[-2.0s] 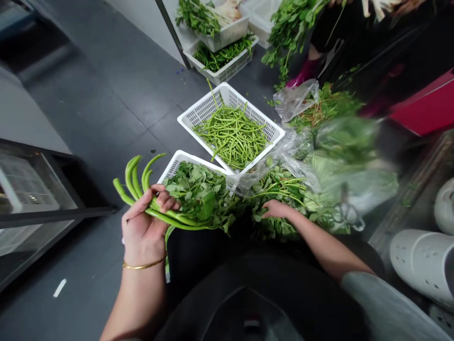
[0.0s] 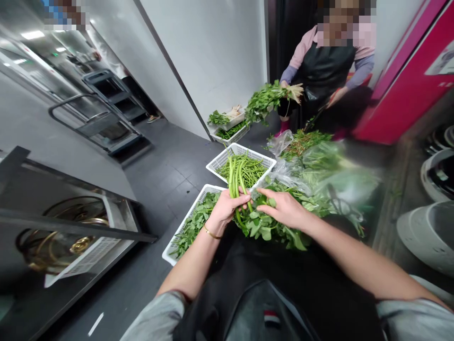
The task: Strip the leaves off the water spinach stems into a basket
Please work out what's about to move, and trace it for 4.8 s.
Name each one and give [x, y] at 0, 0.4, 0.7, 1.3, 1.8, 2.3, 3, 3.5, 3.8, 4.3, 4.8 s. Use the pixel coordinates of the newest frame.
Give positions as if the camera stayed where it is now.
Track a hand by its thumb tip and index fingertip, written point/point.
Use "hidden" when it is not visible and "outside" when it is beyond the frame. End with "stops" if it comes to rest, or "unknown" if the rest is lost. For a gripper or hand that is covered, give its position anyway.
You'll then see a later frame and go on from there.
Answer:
bunch of water spinach: [243, 208] [219, 208] [220, 202] [228, 216] [228, 211] [241, 203] [234, 205] [229, 204] [247, 199] [243, 197] [242, 206]
left hand: [253, 197]/[251, 196] [210, 187]/[211, 186] [197, 191]/[196, 190] [219, 194]/[223, 188] [235, 193]/[236, 192] [240, 191]/[239, 193] [225, 189]/[225, 191] [230, 193]/[228, 196] [240, 189]/[237, 191] [237, 188]/[236, 190] [239, 193]/[239, 197]
right hand: [259, 208]/[254, 198] [293, 202]/[289, 196] [284, 205]/[275, 196] [257, 200]/[254, 200] [313, 168]/[317, 170] unknown

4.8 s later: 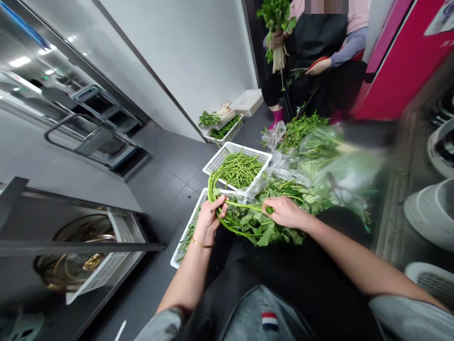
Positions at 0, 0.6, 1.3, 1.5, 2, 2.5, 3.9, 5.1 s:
bunch of water spinach: [234, 208] [235, 203] [239, 206] [229, 215] [228, 215] [222, 210] [217, 198] [205, 206]
left hand: [229, 197]/[230, 200] [237, 200]/[236, 203] [246, 211]/[246, 207] [233, 211]/[233, 209] [225, 201]/[222, 199] [226, 204]/[225, 201] [228, 203]/[226, 204] [206, 197]/[206, 198]
right hand: [270, 210]/[263, 211] [264, 207]/[260, 207] [255, 215]/[253, 215] [279, 190]/[273, 192] [246, 221]/[244, 219] [283, 190]/[278, 190] [280, 204]/[279, 205] [300, 193]/[290, 186]

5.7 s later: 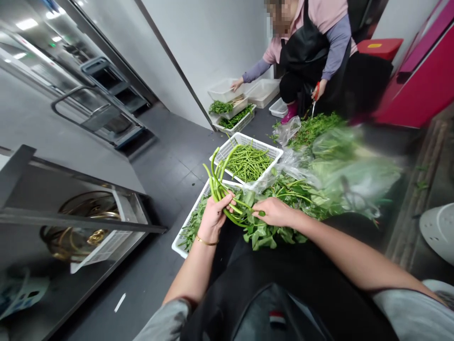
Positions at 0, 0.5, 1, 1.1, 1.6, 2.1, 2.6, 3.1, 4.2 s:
left hand: [234, 197]/[233, 197] [240, 195]/[239, 195] [223, 188]/[221, 192] [218, 188]/[218, 189] [219, 193]/[216, 198] [220, 182]/[216, 195] [219, 184]/[214, 194] [218, 187]/[214, 195] [225, 188]/[218, 199]
right hand: [255, 211]/[255, 215] [267, 203]/[268, 203] unknown

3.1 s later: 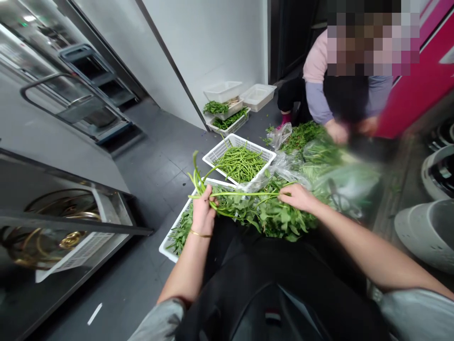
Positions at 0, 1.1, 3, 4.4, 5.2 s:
bunch of water spinach: hidden hidden [289, 202] [250, 210] [250, 199]
right hand: [281, 195]/[281, 201] [267, 193]/[267, 196] [290, 199]/[292, 207] [261, 227]/[259, 231] [269, 216]/[273, 221]

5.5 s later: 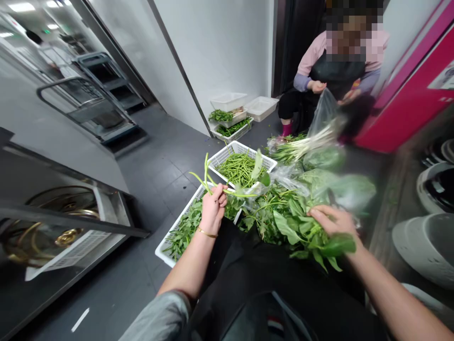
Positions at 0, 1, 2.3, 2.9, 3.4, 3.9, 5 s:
bunch of water spinach: [231, 192] [240, 198] [240, 204] [230, 192] [213, 192] [96, 224] [148, 213]
left hand: [226, 184]/[228, 190] [241, 188]/[242, 197] [225, 186]/[226, 186] [213, 181]/[215, 186] [205, 178]/[206, 183] [95, 214]/[104, 219] [137, 208]/[145, 211]
right hand: [306, 210]/[305, 215] [276, 215]/[276, 219] [262, 209]/[256, 205] [266, 210]/[263, 213] [294, 190]/[294, 194] [241, 175]/[242, 175] [209, 160]/[209, 169]

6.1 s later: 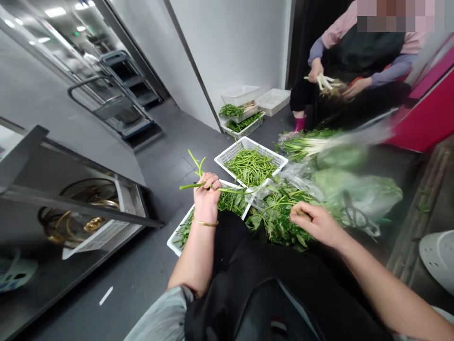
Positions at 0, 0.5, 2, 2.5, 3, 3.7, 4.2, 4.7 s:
bunch of water spinach: [213, 187] [224, 194] [225, 169] hidden hidden hidden hidden hidden
left hand: [206, 173]/[202, 181] [221, 177]/[213, 184] [224, 162]/[227, 162] [214, 174]/[216, 177] [186, 200]/[180, 195] [206, 233]/[208, 228] unknown
right hand: [287, 217]/[288, 221] [262, 209]/[264, 214] [301, 217]/[306, 229] [278, 182]/[285, 192] [202, 201]/[205, 198] [269, 216]/[272, 220] [300, 224]/[300, 226] [288, 216]/[286, 218]

